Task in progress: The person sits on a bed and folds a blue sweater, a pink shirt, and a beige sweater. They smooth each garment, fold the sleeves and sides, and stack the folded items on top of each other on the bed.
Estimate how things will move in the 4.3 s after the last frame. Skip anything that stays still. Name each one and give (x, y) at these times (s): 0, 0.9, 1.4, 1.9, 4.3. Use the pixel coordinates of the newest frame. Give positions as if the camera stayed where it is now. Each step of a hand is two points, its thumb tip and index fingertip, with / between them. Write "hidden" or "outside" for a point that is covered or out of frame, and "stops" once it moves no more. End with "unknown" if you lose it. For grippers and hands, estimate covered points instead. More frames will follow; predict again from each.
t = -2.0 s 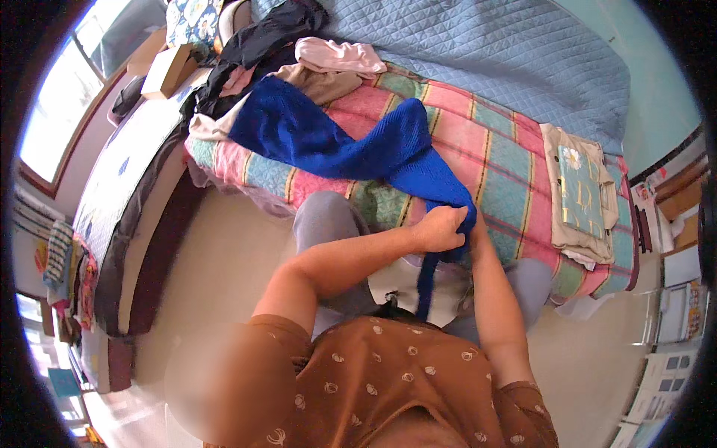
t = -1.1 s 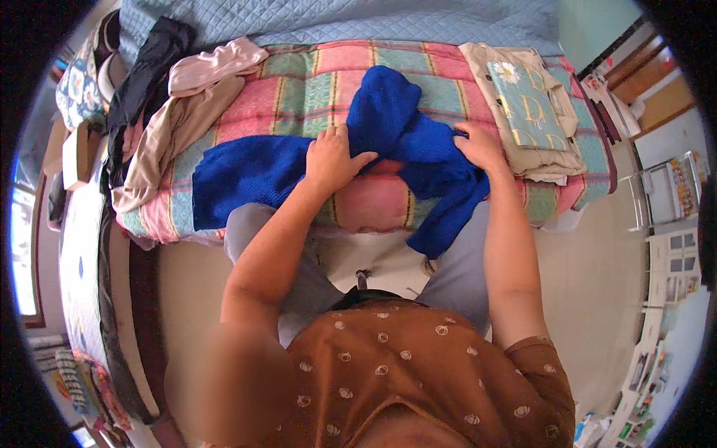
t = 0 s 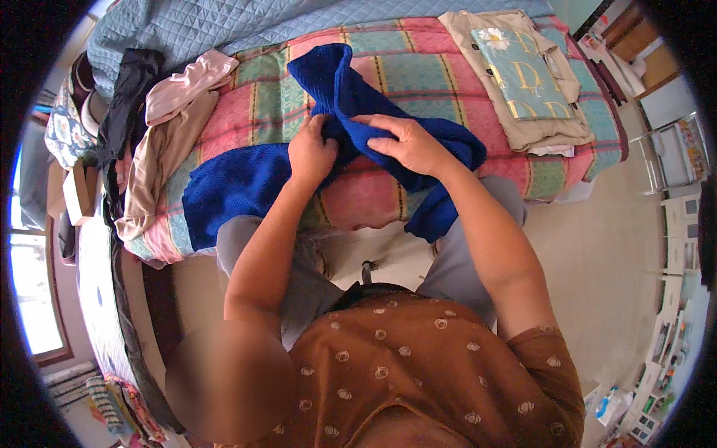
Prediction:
blue knit sweater: (345, 129) (344, 130) (327, 144) (338, 154) outside
left hand: (332, 139)/(323, 115) (335, 138)/(318, 132) (321, 160)/(310, 151) (333, 137)/(319, 125) unknown
right hand: (370, 142)/(361, 125) (351, 173)/(330, 157) (358, 96)/(353, 91) (341, 118)/(345, 100) unknown

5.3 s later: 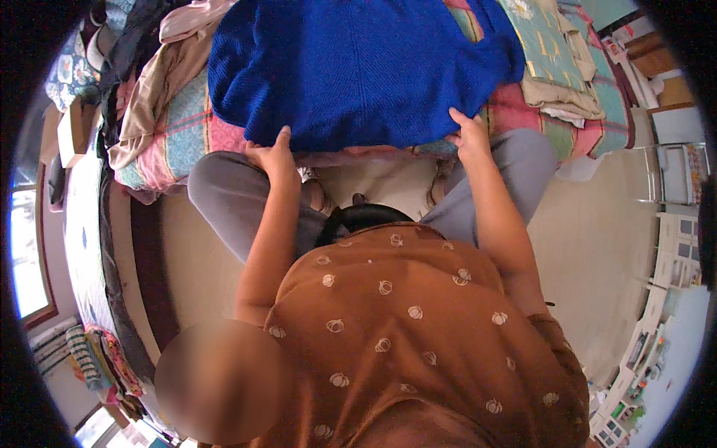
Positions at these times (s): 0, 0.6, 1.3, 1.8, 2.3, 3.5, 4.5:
blue knit sweater: (358, 73) (356, 61) (357, 74) (362, 69) (382, 59) (382, 45) (396, 65)
left hand: (283, 130)/(254, 137) (289, 135)/(287, 124) (283, 115)/(288, 109) (244, 81)/(249, 77) outside outside (315, 49)/(319, 52)
right hand: (452, 107)/(459, 100) (451, 114)/(452, 109) (352, 138)/(357, 107) (315, 144)/(306, 126) (342, 121)/(343, 116) (378, 118)/(379, 110) (389, 140)/(388, 142)

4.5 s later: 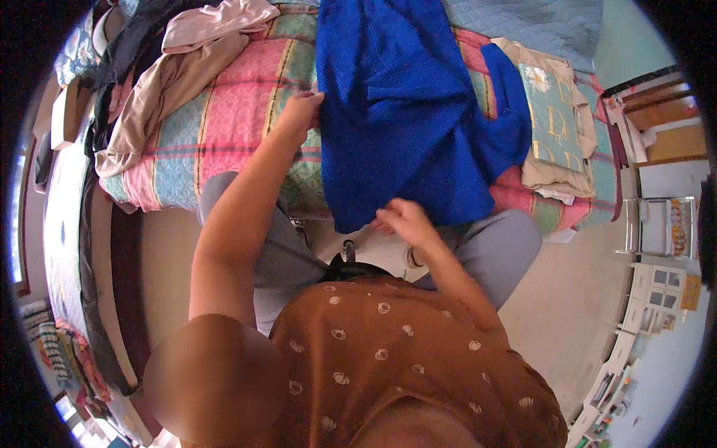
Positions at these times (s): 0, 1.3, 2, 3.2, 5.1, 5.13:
blue knit sweater: (401, 123) (404, 124) (394, 131) (396, 164) (399, 100) (394, 97)
left hand: (321, 91)/(325, 94) (329, 107)/(325, 105) (352, 192)/(353, 170) (355, 212)/(361, 214) (392, 171)/(395, 131) (389, 172)/(391, 133)
right hand: (382, 208)/(380, 208) (538, 124)/(536, 119) (393, 112)/(408, 107) (381, 91)/(382, 72) (487, 12)/(510, 1) outside

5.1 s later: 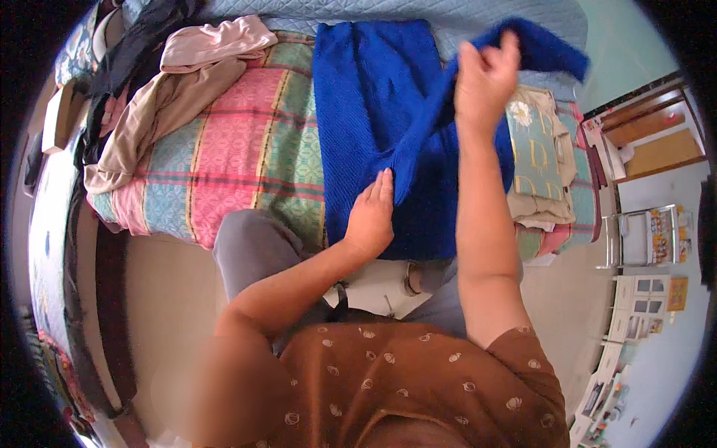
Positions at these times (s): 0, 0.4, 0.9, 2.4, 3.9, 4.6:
blue knit sweater: (390, 140) (399, 121) (372, 133) (393, 159) (399, 151) (383, 150)
left hand: (380, 211)/(383, 172) (371, 195)/(358, 183) (365, 207)/(367, 191) (363, 219)/(364, 207) (369, 206)/(341, 176) (338, 206)/(330, 189)
right hand: (463, 46)/(493, 32) (326, 90)/(342, 69) (336, 50)/(345, 45) (383, 216)/(385, 191) (478, 189)/(480, 187) (395, 167)/(397, 159)

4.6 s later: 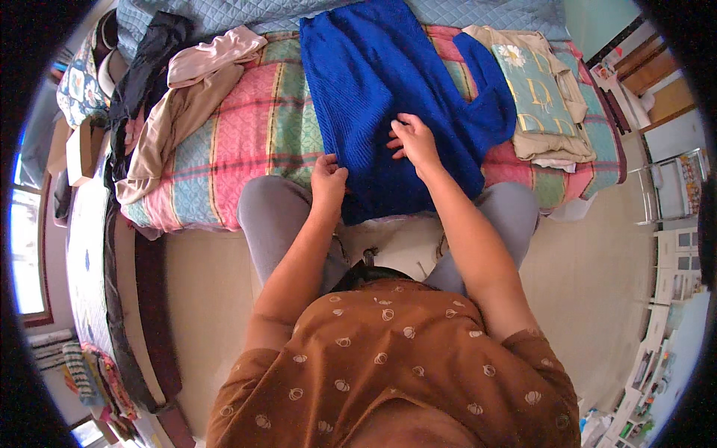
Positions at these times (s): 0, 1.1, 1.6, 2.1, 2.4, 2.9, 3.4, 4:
blue knit sweater: (381, 112) (384, 140) (408, 121) (398, 118) (415, 130) (411, 122) (409, 115) (383, 115)
left hand: (346, 169)/(337, 155) (355, 183)/(327, 154) (377, 197)/(361, 151) (411, 156)/(407, 130) (445, 77)/(433, 84) (433, 48)/(400, 37) (406, 17)/(401, 16) (350, 23)/(348, 22)
right hand: (394, 124)/(396, 118) (372, 117)/(384, 88) (365, 154)/(359, 127) (503, 122)/(505, 123) (507, 104)/(509, 96) (521, 96)/(514, 92) (538, 92)/(520, 86) (421, 149)/(422, 130)

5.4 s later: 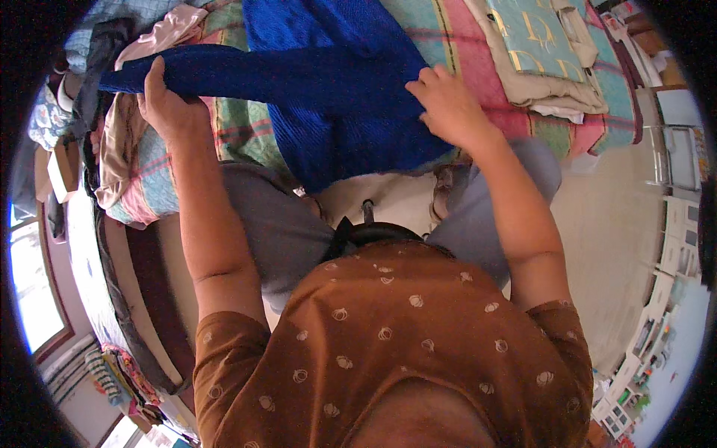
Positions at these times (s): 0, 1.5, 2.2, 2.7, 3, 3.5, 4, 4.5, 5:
blue knit sweater: (342, 84) (344, 79) (324, 66) (316, 60) (319, 50) (301, 43) (303, 50) (313, 60) (329, 66)
left hand: (184, 62)/(167, 54) (148, 92)/(152, 88) (142, 101)/(148, 96) (144, 94)/(153, 89) (151, 82)/(159, 77) (159, 68)/(167, 64) (155, 71)/(160, 65) (159, 70)/(169, 61) (113, 53)/(129, 36)
right hand: (432, 121)/(414, 86) (400, 127)/(394, 97) (356, 68)/(366, 24) (338, 43)/(349, 13) outside outside outside (365, 58)/(363, 50) (403, 129)/(403, 101)

